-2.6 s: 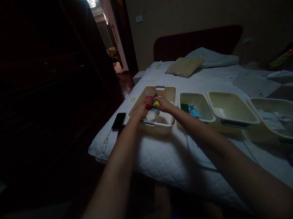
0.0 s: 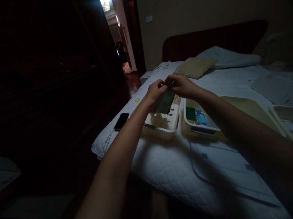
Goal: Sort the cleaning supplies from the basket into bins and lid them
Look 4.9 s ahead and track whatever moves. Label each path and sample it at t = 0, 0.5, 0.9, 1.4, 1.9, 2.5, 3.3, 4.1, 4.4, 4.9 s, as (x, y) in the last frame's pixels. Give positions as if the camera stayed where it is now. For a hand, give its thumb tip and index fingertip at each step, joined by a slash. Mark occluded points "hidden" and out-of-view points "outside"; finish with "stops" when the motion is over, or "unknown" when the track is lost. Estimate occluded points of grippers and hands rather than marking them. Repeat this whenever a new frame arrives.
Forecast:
green textured cleaning cloth: (164, 100) (191, 91) (198, 85) (193, 102) (191, 99) (200, 107) (202, 104) (199, 107) (193, 105) (193, 101)
left hand: (165, 86)/(166, 86) (172, 96)/(169, 96) (164, 72)/(160, 73) (164, 79)/(161, 83) (163, 75)/(159, 77) (203, 78)/(199, 80) (210, 81)/(204, 83) (202, 89)/(203, 82) (189, 76)/(189, 78) (183, 71)/(185, 70)
right hand: (167, 86)/(164, 85) (219, 71)/(211, 64) (244, 47)/(241, 56) (220, 76)/(222, 77) (226, 75)/(226, 78) (205, 77)/(209, 78) (203, 84)/(202, 79) (204, 80)/(206, 76) (203, 79)/(208, 73) (210, 73)/(207, 76)

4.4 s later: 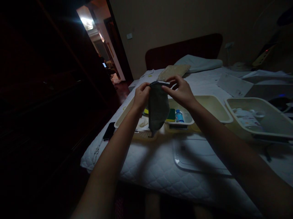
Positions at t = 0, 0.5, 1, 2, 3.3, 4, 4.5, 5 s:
green textured cleaning cloth: (158, 107) (158, 105) (170, 101) (167, 95) (163, 103) (161, 102) (161, 104) (162, 102)
left hand: (152, 86)/(153, 87) (147, 83)/(149, 82) (165, 92)/(163, 87) (160, 87)/(158, 88) (152, 85)/(151, 86) stops
right hand: (160, 88)/(165, 82) (162, 83)/(164, 85) (176, 72)/(176, 72) (173, 73)/(175, 74) (166, 90)/(165, 89) (168, 91)/(169, 90) (165, 92)/(167, 93) (164, 86)/(164, 89)

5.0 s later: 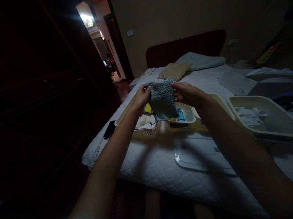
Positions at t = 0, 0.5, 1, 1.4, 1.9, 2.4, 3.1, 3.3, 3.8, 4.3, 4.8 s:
left hand: (153, 85)/(151, 86) (152, 85)/(152, 85) (150, 84)/(150, 87) (148, 84)/(146, 88) (153, 95)/(147, 87) (154, 90)/(150, 88) (161, 101)/(161, 100) (156, 97)/(156, 95) (155, 98)/(155, 95) (161, 96)/(161, 97) (154, 97)/(154, 95)
right hand: (165, 84)/(165, 87) (163, 85)/(163, 89) (168, 83)/(168, 86) (167, 91)/(169, 87) (169, 88)/(171, 82) (171, 82)/(173, 86) (165, 86)/(170, 89) (167, 87)/(175, 88) (165, 92)/(169, 96) (162, 97)/(167, 96) (167, 102)/(169, 97)

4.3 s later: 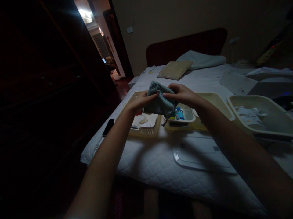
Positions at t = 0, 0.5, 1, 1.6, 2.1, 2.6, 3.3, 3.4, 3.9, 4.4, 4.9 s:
green textured cleaning cloth: (161, 99) (156, 99) (158, 99) (157, 102) (163, 101) (165, 104) (167, 98) (165, 97) (165, 92) (170, 95) (169, 101)
left hand: (160, 94)/(160, 95) (153, 96)/(154, 93) (152, 101)/(154, 95) (154, 103)/(157, 96) unknown
right hand: (161, 95)/(167, 94) (166, 100)/(169, 95) (167, 96)/(168, 95) (163, 102)/(164, 99) (165, 96)/(168, 92) (171, 92)/(170, 91) (173, 85)/(175, 82) (174, 84)/(176, 81) (168, 93)/(167, 91) (176, 94)/(175, 91) (178, 88)/(175, 97)

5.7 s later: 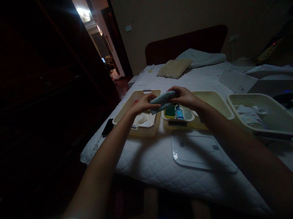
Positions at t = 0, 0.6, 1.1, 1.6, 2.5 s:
green textured cleaning cloth: (163, 102) (190, 101) (265, 98) (260, 112) (256, 110)
left hand: (160, 107)/(159, 101) (183, 106)/(182, 103) (245, 102)/(242, 94) (243, 105)/(250, 99) (253, 117)/(249, 116)
right hand: (168, 101)/(168, 93) (194, 103)/(194, 99) (278, 98)/(281, 91) (278, 118)/(278, 117) (267, 118)/(263, 118)

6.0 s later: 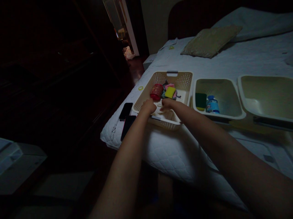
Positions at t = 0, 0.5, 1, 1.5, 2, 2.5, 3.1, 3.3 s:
white rubber glove: (158, 111) (158, 108) (158, 106) (165, 98) (167, 92) (166, 91) (170, 98) (172, 98)

